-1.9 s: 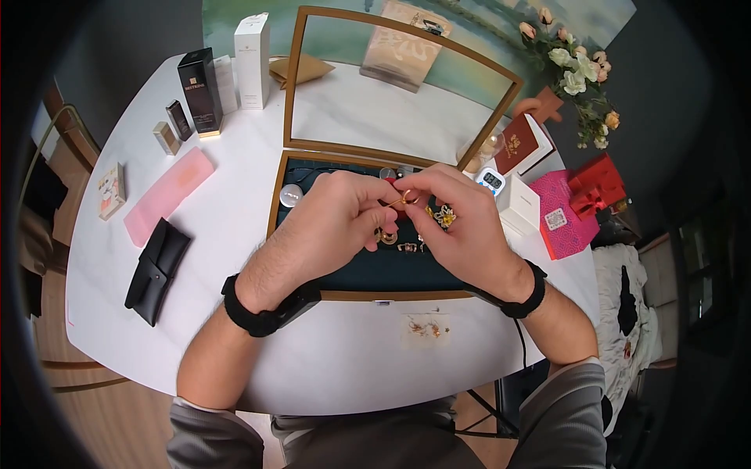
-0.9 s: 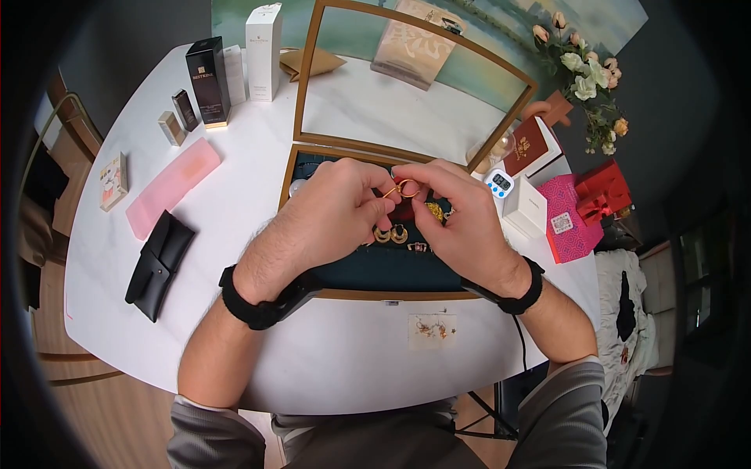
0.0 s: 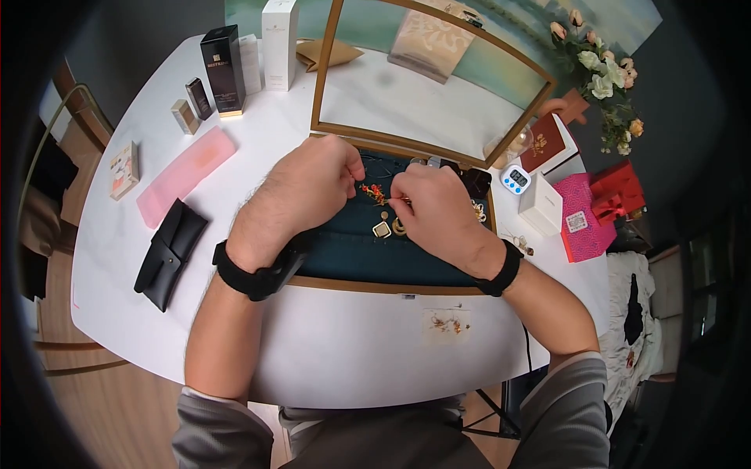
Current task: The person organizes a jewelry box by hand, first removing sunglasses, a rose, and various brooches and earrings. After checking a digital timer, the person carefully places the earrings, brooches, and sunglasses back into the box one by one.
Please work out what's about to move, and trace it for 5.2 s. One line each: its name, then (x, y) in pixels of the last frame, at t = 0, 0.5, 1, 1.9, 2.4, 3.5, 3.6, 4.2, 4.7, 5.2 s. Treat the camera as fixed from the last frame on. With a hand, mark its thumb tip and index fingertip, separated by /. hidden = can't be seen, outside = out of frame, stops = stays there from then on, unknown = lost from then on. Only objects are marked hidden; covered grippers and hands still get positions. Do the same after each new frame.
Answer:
gold hoop earring with dangling bar: (385, 202) hidden hidden (378, 214) (370, 221) hidden hidden (368, 212) stops
teal square stud earring: (529, 251) (529, 251) (529, 251) (529, 251) (529, 251) (529, 251) (529, 251) (529, 251) (529, 251) (503, 241)
left hand: (333, 182)/(348, 177) (343, 199)/(349, 187) (336, 198)/(350, 195) (330, 208)/(349, 207) (329, 218)/(347, 219) (337, 224)/(359, 229) (339, 223)/(362, 228) (340, 209)/(356, 209) (338, 205)/(362, 203) (366, 202)/(383, 199)
right hand: (397, 199)/(400, 200) (380, 213)/(381, 207) (368, 217)/(371, 213) (373, 217)/(364, 217) (375, 205)/(369, 204) (387, 211)/(381, 213) (388, 213)/(382, 214) (541, 200)/(535, 195) (533, 257)/(531, 251) (534, 254)/(534, 254)

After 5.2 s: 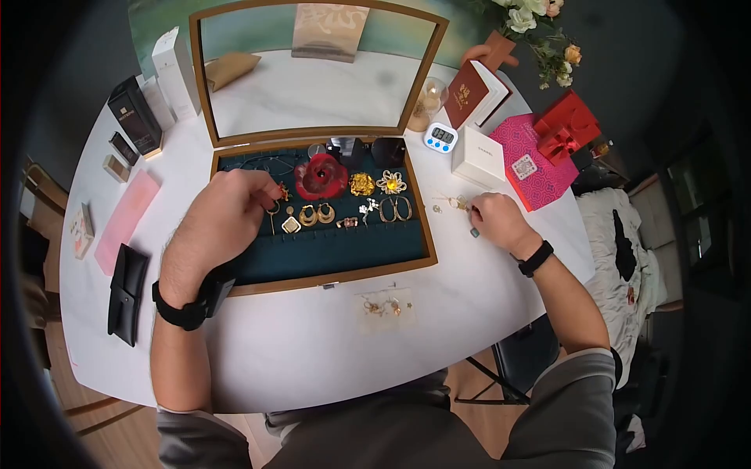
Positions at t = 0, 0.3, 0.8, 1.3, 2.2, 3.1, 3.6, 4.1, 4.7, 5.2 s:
teal square stud earring: (435, 205) (403, 202) (330, 195) (339, 206) (255, 214) stops
left hand: (253, 204)/(270, 197) (277, 201)/(293, 194) (314, 204)/(322, 163) (327, 210)/(338, 178) (250, 222)/(254, 209) (255, 216)/(255, 207) (252, 221)/(255, 205) (252, 221)/(254, 203) (248, 192)/(253, 185) (280, 234)/(280, 226)
right hand: (478, 212)/(479, 211) (452, 204)/(446, 190) (328, 195)/(322, 171) (347, 200)/(338, 164) (396, 165)/(392, 125) (402, 167)/(397, 135) (403, 167)/(398, 139) (403, 167)/(399, 139) (483, 137)/(483, 115) (480, 225)/(480, 216)

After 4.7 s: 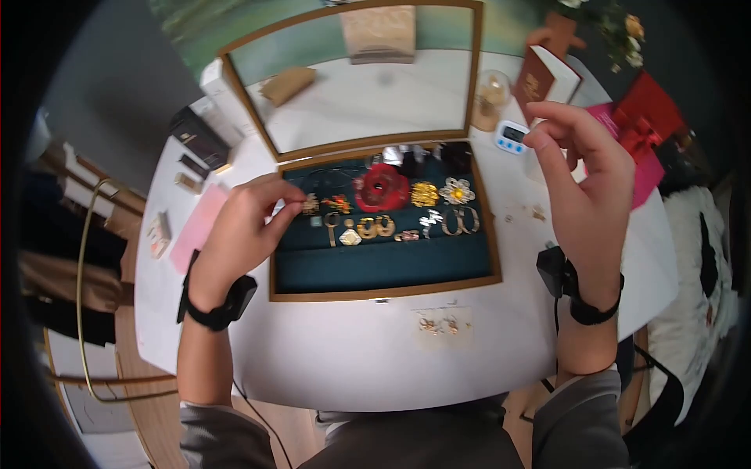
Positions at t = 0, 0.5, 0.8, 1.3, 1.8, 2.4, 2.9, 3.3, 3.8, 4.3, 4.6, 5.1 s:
teal square stud earring: (546, 246) (546, 246) (533, 243) (506, 238) (472, 232) (371, 228) hidden hidden hidden hidden hidden hidden
left hand: (296, 210)/(300, 202) (323, 252)/(321, 244) (303, 236)/(302, 231) (272, 208)/(273, 205) (327, 241)/(329, 232) (362, 246)/(353, 226) (306, 205)/(300, 201) (296, 227)/(295, 225) (298, 229)/(296, 229) (298, 237)/(297, 229) (298, 239)/(298, 228) (314, 243)/(314, 234)
right hand: (534, 138)/(530, 110) (555, 238)/(556, 228) (553, 246)/(546, 239) (548, 235)/(543, 231) (480, 232)/(466, 224) (375, 232)/(350, 218) (361, 217)/(353, 203) (390, 218)/(383, 204) (417, 222)/(415, 213) (423, 224)/(423, 218) stops

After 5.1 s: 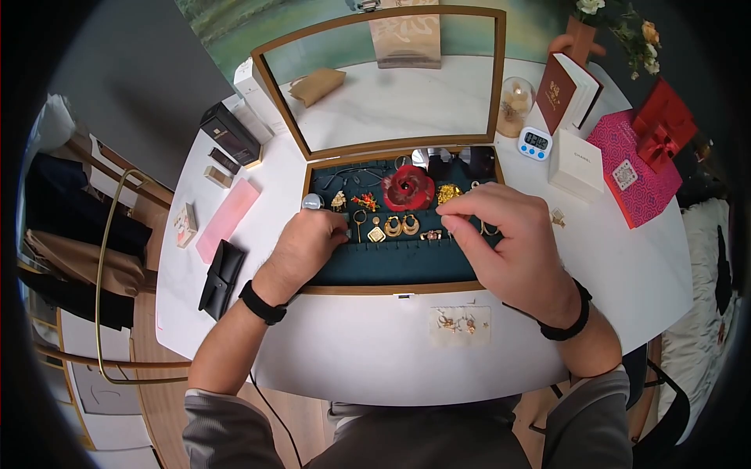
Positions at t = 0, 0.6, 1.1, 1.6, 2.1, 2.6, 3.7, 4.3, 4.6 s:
gold hoop earring with two dangling bars: (545, 213) (545, 213) (545, 213) (545, 213) (545, 210) hidden (350, 195) (308, 200) (309, 208)
left hand: (341, 238)/(341, 230) (341, 238)/(340, 233) (332, 232)/(333, 223) (342, 224)/(351, 221) (321, 209)/(328, 201) (265, 178)/(272, 171) (342, 211)/(362, 209) (316, 212)/(324, 209) (318, 217)/(315, 217)
right hand: (452, 221)/(452, 215) (448, 223)/(450, 219) (462, 211)/(463, 204) (580, 186)/(578, 174) (552, 219)/(550, 208) (553, 218)/(554, 218) (359, 184)/(351, 181) (322, 187)/(319, 189) (321, 197)/(319, 199)

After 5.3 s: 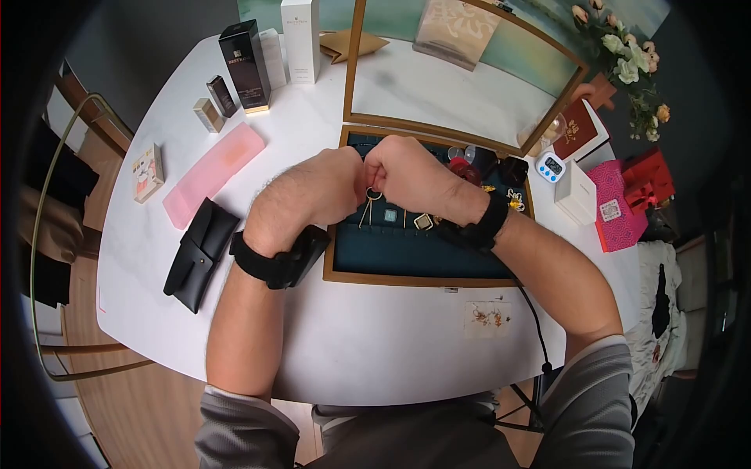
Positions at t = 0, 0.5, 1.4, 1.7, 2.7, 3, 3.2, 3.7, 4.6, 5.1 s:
gold hoop earring with two dangling bars: (373, 197) (378, 196) (377, 199) (378, 197) (467, 213) stops
gold square drop earring: (568, 237) (568, 237) (568, 237) (568, 237) (568, 237) (565, 240) (564, 242) (570, 243) (500, 218) (498, 197)
left hand: (346, 202)/(347, 204) (353, 209)/(360, 212) (342, 203)/(362, 202) (342, 204)/(361, 205) (414, 146)/(389, 165) (419, 157)/(397, 173) (425, 169)/(401, 181) (429, 172)/(406, 183) (474, 215)/(469, 212) (468, 193)/(467, 198)
right hand: (381, 185)/(369, 186) (386, 175)/(381, 174) (382, 178)/(375, 178) (388, 173)/(382, 174) (565, 250)/(564, 232) (560, 247)/(562, 237) (561, 249)/(564, 240) (565, 243)/(567, 244) (485, 214)/(487, 206) (490, 218)/(489, 204)

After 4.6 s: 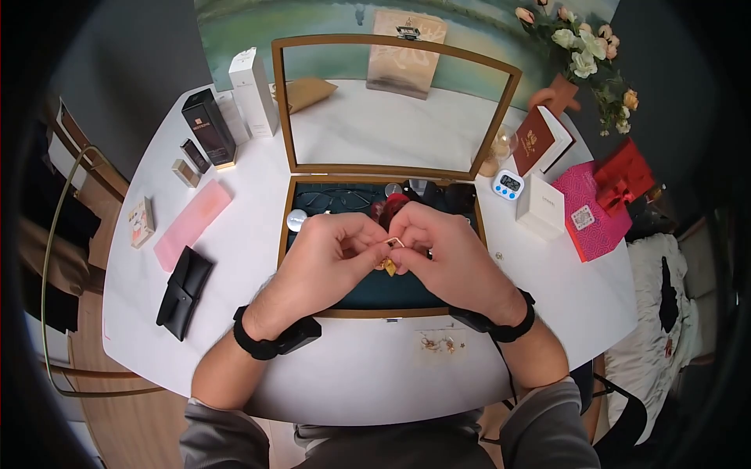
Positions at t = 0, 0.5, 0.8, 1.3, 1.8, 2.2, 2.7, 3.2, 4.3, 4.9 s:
gold square drop earring: (391, 256) (390, 238) (394, 242) (399, 245) (411, 246) (406, 244) (400, 247) (400, 299) (411, 250) (418, 244)
left hand: (384, 251)/(381, 249) (378, 231)/(380, 236) (382, 234)/(385, 239) (386, 243)/(391, 237) (386, 251)/(390, 249) (388, 248)/(389, 243) (388, 257)/(390, 255) (374, 309)/(377, 296) (348, 224)/(355, 217) (341, 240)/(345, 227)
right hand: (394, 250)/(395, 242) (403, 252)/(401, 239) (409, 249)/(404, 246) (412, 250)/(408, 239) (410, 252)/(410, 239) (417, 247)/(408, 231) (414, 250)/(405, 240) (406, 296)/(408, 293) (418, 244)/(419, 245) (428, 238)/(430, 239)

